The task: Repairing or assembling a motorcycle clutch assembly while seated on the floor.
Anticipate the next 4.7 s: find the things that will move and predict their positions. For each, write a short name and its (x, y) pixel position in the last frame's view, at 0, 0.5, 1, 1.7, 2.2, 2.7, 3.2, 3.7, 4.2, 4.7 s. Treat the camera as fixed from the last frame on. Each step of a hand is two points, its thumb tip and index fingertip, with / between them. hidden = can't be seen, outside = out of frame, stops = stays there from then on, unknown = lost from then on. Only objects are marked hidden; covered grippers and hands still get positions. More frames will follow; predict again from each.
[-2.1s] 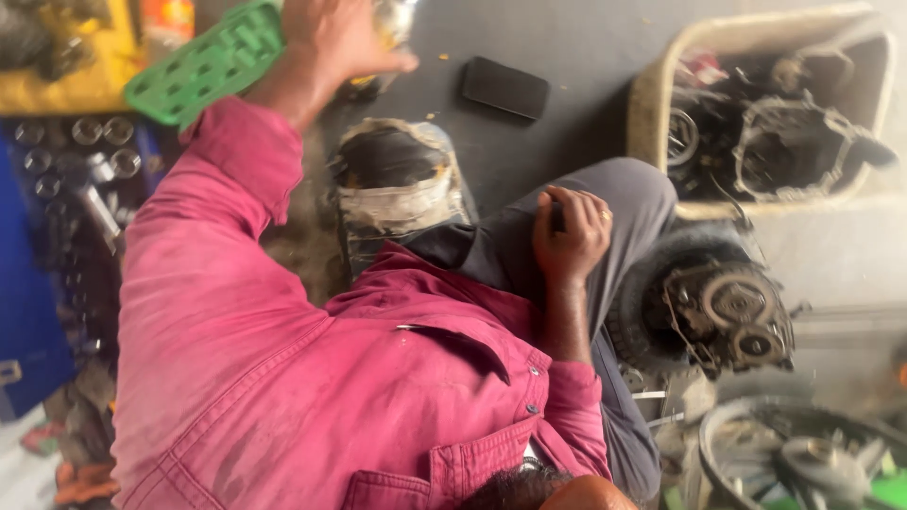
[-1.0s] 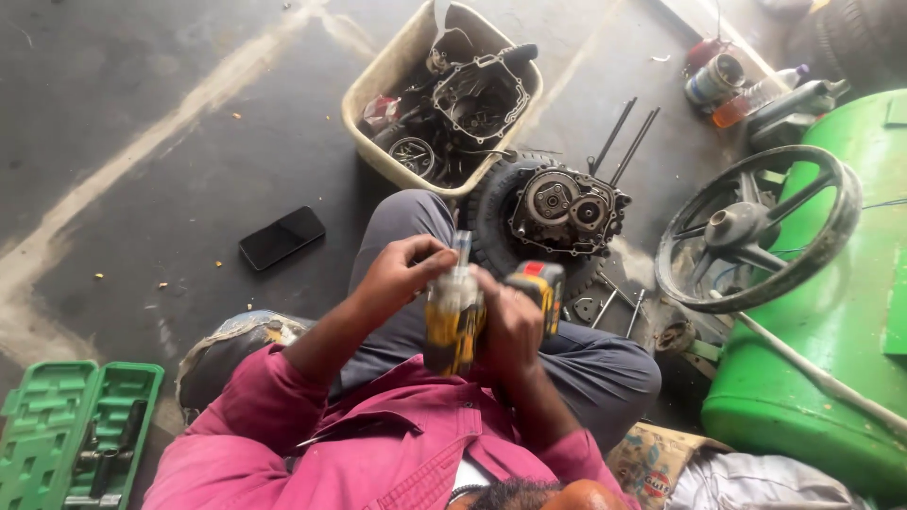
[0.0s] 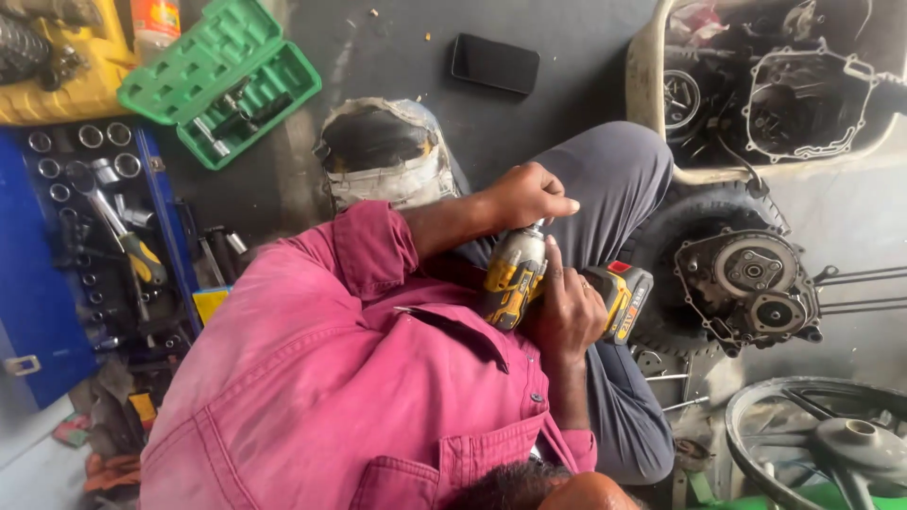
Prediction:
yellow cordless impact wrench: (516, 273) (496, 287) (580, 320) (643, 391) (804, 363) (799, 341) (790, 325) (769, 310) (771, 300) (775, 294)
long black socket: hidden hidden hidden (690, 325) (832, 279) (809, 279) (797, 272) (785, 274) (785, 266) (789, 259)
left hand: (576, 204)/(548, 220) (320, 47)/(285, 50) (361, 33)/(362, 40) (743, 228)/(754, 258) (874, 226)/(864, 251) (780, 262)/(844, 248) (788, 259)/(831, 254) (774, 273)/(818, 257) (765, 274)/(809, 258) (774, 276)/(818, 255)
right hand: (547, 274)/(556, 234) (516, 275)/(528, 241) (569, 288)/(609, 275) (629, 352)/(656, 343) (752, 331)/(777, 330) (752, 309)/(756, 314) (747, 296)/(749, 301) (736, 288)/(741, 294) (746, 282)/(756, 306) (750, 275)/(757, 294)

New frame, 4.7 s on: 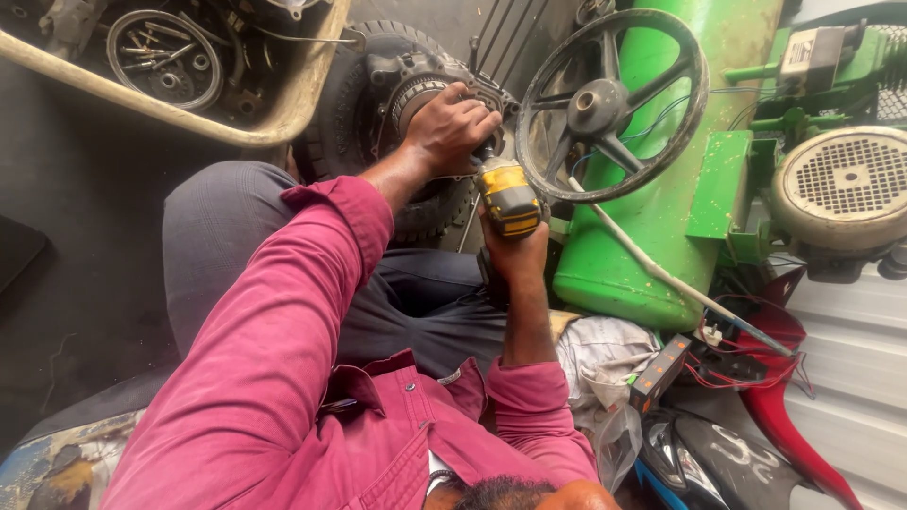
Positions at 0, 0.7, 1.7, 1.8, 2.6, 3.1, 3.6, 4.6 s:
yellow cordless impact wrench: (507, 197) (514, 194) (524, 202) (522, 201) (507, 198) (504, 199) (511, 204) (507, 254)
long black socket: (485, 152) (485, 152) (486, 150) (486, 148) (481, 152) (479, 150) (478, 146) (496, 184)
round metal oil filter rotor: (485, 140) (485, 140) (485, 140) (485, 140) (485, 140) (485, 140) (485, 140) (393, 151)
left hand: (487, 157)/(494, 114) (479, 168)/(496, 113) (472, 154)/(504, 114) (474, 153)/(501, 112) (471, 157)/(502, 116) (466, 159)/(501, 115) (463, 152)/(494, 105) (413, 170)/(413, 119)
right hand: (479, 207)/(496, 202) (483, 211)/(498, 201) (489, 213)/(503, 212) (486, 212)/(508, 206) (474, 209)/(498, 203) (467, 207)/(491, 200) (472, 211)/(486, 210) (480, 245)/(475, 231)

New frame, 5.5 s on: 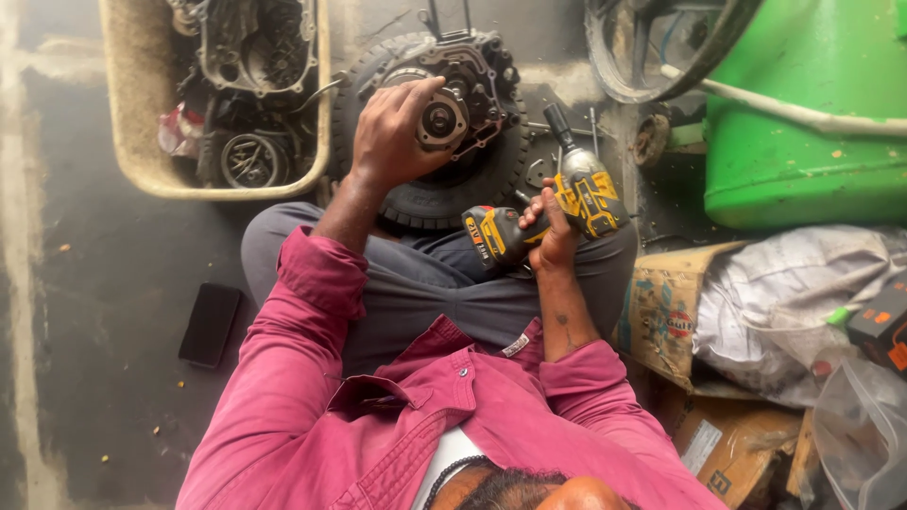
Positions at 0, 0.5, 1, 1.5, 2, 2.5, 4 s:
yellow cordless impact wrench: (588, 197) (620, 172) (604, 191) (594, 187) (585, 170) (565, 154) (426, 268)
long black socket: (558, 126) (594, 99) (581, 127) (566, 125) (557, 107) (530, 92) (146, 197)
round metal oil filter rotor: (439, 120) (204, 102) (159, 155) (176, 150) (171, 154) (177, 185) (189, 166)
left hand: (453, 139)/(440, 78) (241, 124)/(181, 70) (189, 171)/(132, 136) (199, 169)/(154, 130) (197, 174)/(139, 135) (204, 203)/(146, 176) (61, 158)/(84, 157)
right hand: (547, 192)/(546, 182) (575, 166)/(571, 157) (571, 181)/(565, 175) (561, 178)/(554, 172) (550, 164)/(546, 156) (527, 150)/(524, 143) (418, 248)/(410, 238)

